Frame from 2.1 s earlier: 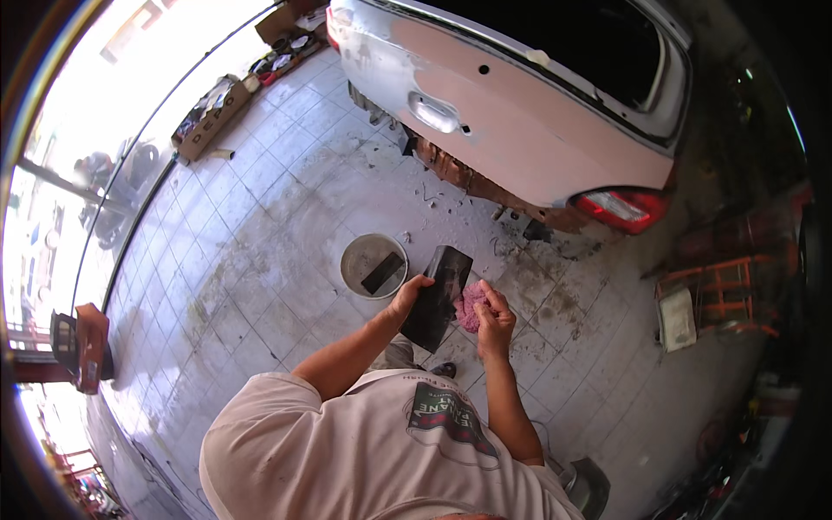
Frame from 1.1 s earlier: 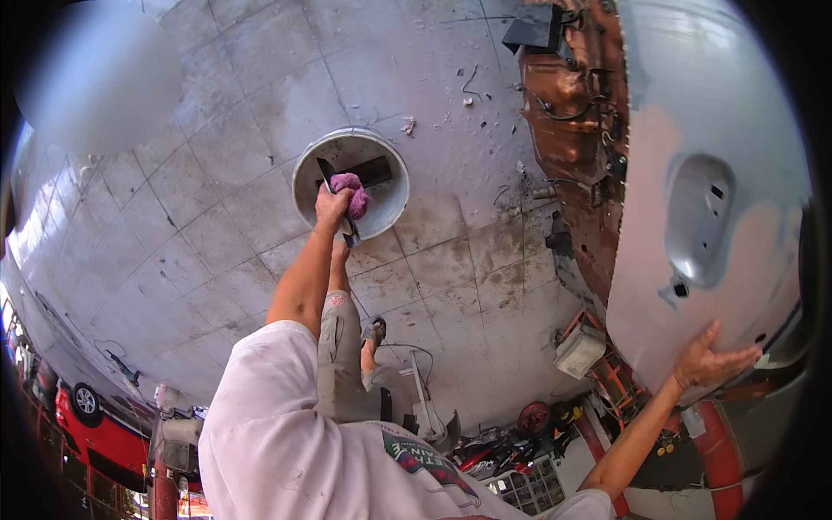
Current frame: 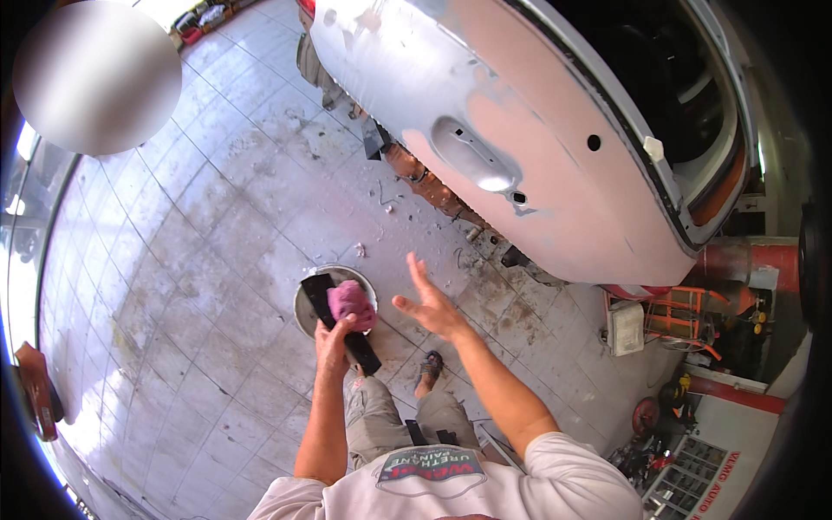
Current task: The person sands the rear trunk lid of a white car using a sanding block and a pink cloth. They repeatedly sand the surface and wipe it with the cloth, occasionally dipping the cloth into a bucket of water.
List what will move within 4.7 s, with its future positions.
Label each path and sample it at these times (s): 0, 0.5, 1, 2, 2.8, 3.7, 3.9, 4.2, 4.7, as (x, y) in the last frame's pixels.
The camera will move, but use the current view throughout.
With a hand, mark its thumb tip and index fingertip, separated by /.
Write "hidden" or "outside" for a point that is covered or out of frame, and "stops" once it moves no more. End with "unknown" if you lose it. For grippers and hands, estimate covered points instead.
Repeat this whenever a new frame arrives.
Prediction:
sanding block wrapped in black sandpaper: (339, 325) (290, 308) (300, 355) (395, 430) (594, 247) (604, 249) (652, 272) (607, 258) (615, 260)
pink cloth: (351, 304) (519, 166) (441, 30) (666, 256) (686, 219) (677, 237) (674, 236) (676, 242) (678, 234)
left hand: (351, 317)/(342, 303) (299, 313)/(295, 279) (273, 349)/(284, 327) (372, 443)/(372, 429) (617, 223)/(589, 206) (621, 229)/(599, 227) (657, 250)/(650, 247) (624, 236)/(601, 237) (627, 245)/(612, 246)
right hand: (391, 300)/(411, 255) (496, 185)/(507, 137) (436, 49)/(428, 15) (656, 270)/(658, 258) (685, 229)/(684, 222) (681, 234)/(676, 226) stops

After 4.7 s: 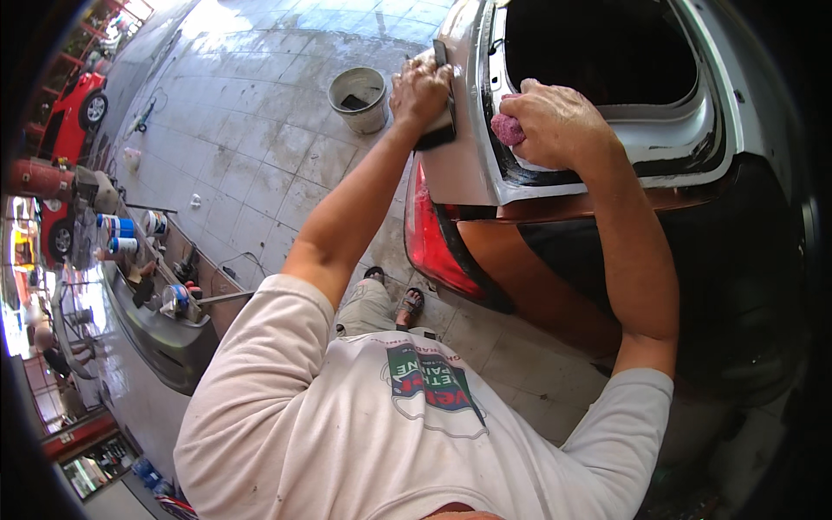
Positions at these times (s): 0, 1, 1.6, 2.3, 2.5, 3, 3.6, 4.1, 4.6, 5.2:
sanding block wrapped in black sandpaper: (435, 97) (426, 132) (469, 190) (426, 117) (446, 204) (453, 216) (437, 170) (430, 188) (439, 172) (424, 114)
pink cloth: (508, 126) (516, 123) (507, 126) (488, 119) (487, 122) (475, 108) (466, 112) (506, 125) (532, 124) (520, 110)
left hand: (453, 87)/(442, 73) (444, 129)/(440, 106) (474, 188)/(467, 155) (442, 103)/(433, 91) (466, 176)/(455, 145) (466, 182)/(457, 153) (457, 146)/(445, 121) (446, 172)/(441, 142) (454, 182)/(457, 142) (451, 116)/(447, 91)
right hand: (524, 144)/(518, 124) (527, 140)/(521, 118) (521, 137)/(518, 128) (509, 130)/(507, 120) (505, 132)/(507, 121) (494, 120)/(498, 108) (492, 126)/(492, 108) (530, 133)/(524, 129) (541, 140)/(536, 117) (535, 136)/(528, 113)

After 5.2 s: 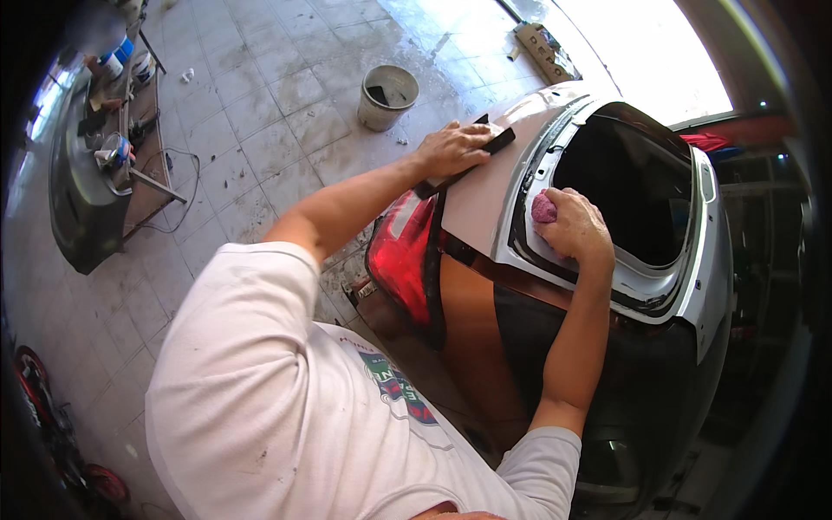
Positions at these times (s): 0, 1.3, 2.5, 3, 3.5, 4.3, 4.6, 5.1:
sanding block wrapped in black sandpaper: (465, 156) (496, 186) (508, 133) (517, 124) (520, 116) (494, 169) (523, 110) (511, 123)
pink cloth: (545, 208) (528, 228) (553, 190) (557, 226) (527, 221) (541, 237) (539, 219) (534, 225)
left hand: (485, 174)/(494, 154) (522, 178)/(523, 157) (528, 133)/(525, 121) (538, 121)/(532, 113) (535, 113)/(533, 106) (518, 166)/(525, 146) (540, 107)/(539, 105) (532, 122)/(533, 116)
right hand: (543, 232)/(547, 214) (535, 243)/(537, 229) (549, 191)/(554, 182) (551, 235)/(553, 229) (526, 231)/(527, 222) (531, 245)/(535, 228) (535, 224)/(532, 210) (531, 232)/(531, 218)

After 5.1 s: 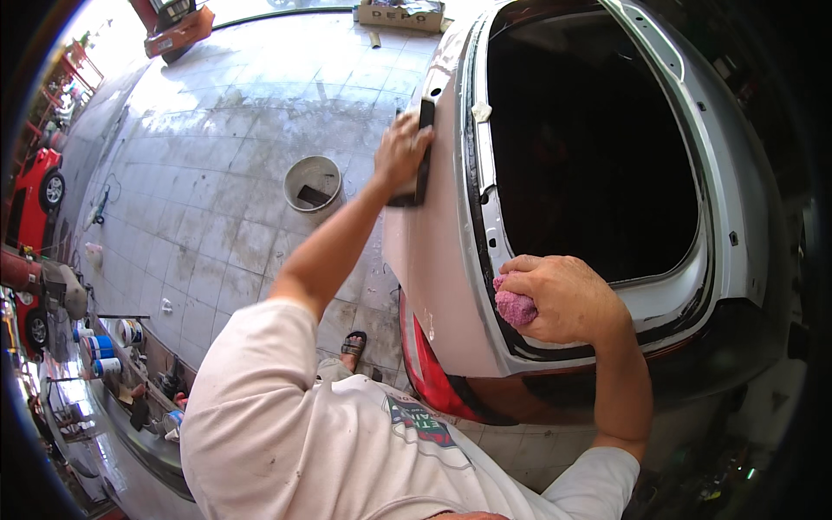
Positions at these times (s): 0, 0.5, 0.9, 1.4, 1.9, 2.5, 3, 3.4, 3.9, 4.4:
sanding block wrapped in black sandpaper: (413, 155) (418, 181) (437, 264) (413, 235) (432, 179) (464, 139) (432, 132) (406, 141) (425, 99) (444, 114)
pink cloth: (515, 303) (518, 301) (519, 298) (508, 287) (507, 279) (555, 242) (548, 239) (568, 244) (494, 192) (483, 163)
left hand: (429, 136)/(425, 124) (437, 168)/(428, 148) (454, 250)/(448, 214) (438, 220)/(426, 193) (443, 159)/(426, 147) (487, 131)/(481, 104) (438, 106)/(447, 118) (391, 111)/(423, 118) (420, 113)/(437, 90) (431, 141)/(457, 132)
right hand: (516, 316)/(507, 294) (521, 316)/(511, 292) (523, 310)/(512, 288) (526, 306)/(520, 289) (514, 306)/(506, 278) (543, 256)/(551, 227) (545, 258)/(546, 221) (533, 252)/(556, 226) (481, 198)/(486, 167) (487, 162)/(496, 148)

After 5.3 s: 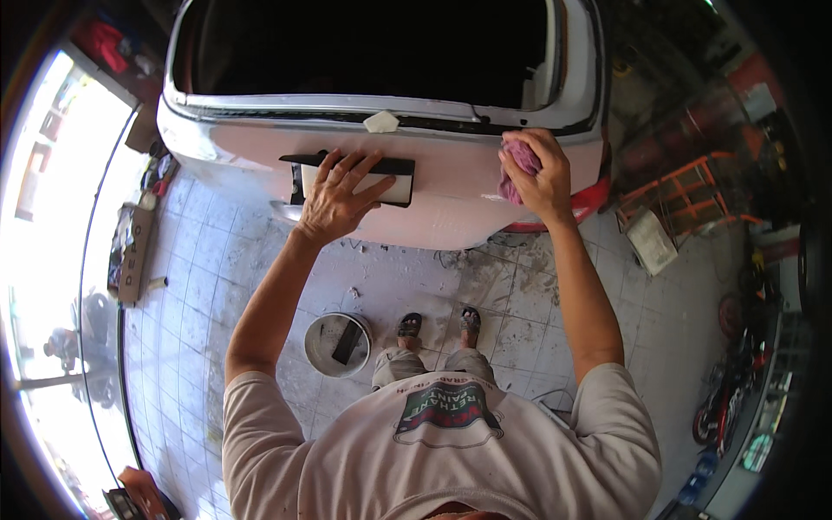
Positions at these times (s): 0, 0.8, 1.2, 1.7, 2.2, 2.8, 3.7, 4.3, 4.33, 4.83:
sanding block wrapped in black sandpaper: (351, 181) (479, 186) (510, 182) (530, 165) (529, 142) (457, 175) (272, 143) (242, 144) stops
pink cloth: (519, 166) (559, 301) (521, 408) (525, 398) (508, 399) (489, 385) (471, 401) (509, 342) (515, 333) (507, 145)
left hand: (379, 205)/(397, 180) (501, 203)/(525, 188) (530, 189)/(554, 177) (545, 176)/(566, 160) (533, 163)/(555, 150) (476, 189)/(501, 169) (293, 159)/(293, 134) (287, 156)/(288, 130) (288, 155)/(286, 129) (264, 160)/(261, 138)
right hand: (500, 154)/(504, 139) (559, 274)/(556, 272) (533, 391)/(527, 393) (535, 380)/(528, 382) (515, 381)/(512, 382) (493, 370)/(491, 369) (464, 389)/(469, 385) (499, 330)/(517, 311) (508, 317)/(530, 296) (482, 157)/(544, 116)

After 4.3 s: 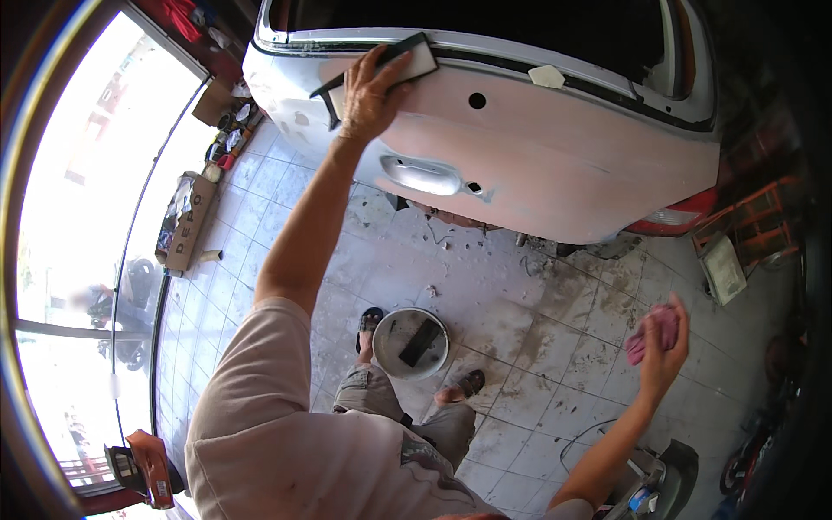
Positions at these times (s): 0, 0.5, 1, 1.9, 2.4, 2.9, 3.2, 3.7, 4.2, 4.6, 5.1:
sanding block wrapped in black sandpaper: (374, 79) (363, 88) (379, 98) (425, 75) (410, 92) (408, 93) (406, 92) (407, 63) (384, 154) (340, 163) (274, 237)
pink cloth: (653, 334) (661, 140) (661, 140) (652, 137) (723, 99) (692, 118) (684, 106) stops
small white soap piece: (546, 77) (546, 77) (546, 77) (546, 77) (546, 77) (546, 77) (555, 71) (481, 89) (361, 156) (306, 158) (288, 32)
left hand: (425, 101)/(432, 69) (390, 106)/(394, 77) (392, 119)/(406, 93) (439, 104)/(460, 81) (428, 125)/(446, 101) (426, 129)/(443, 103) (428, 127)/(447, 102) (411, 89)/(422, 61) (354, 122)/(399, 124) (310, 136)/(349, 130) (260, 215)/(280, 221)
right hand: (645, 317)/(665, 297) (626, 147)/(678, 117) (631, 153)/(662, 131) (624, 150)/(660, 122) (706, 92)/(744, 83) (685, 98)/(723, 108) (561, 90)/(572, 55) (496, 99)/(501, 93) (382, 157)/(385, 151) (328, 160)/(330, 153) (303, 25)/(307, 20)

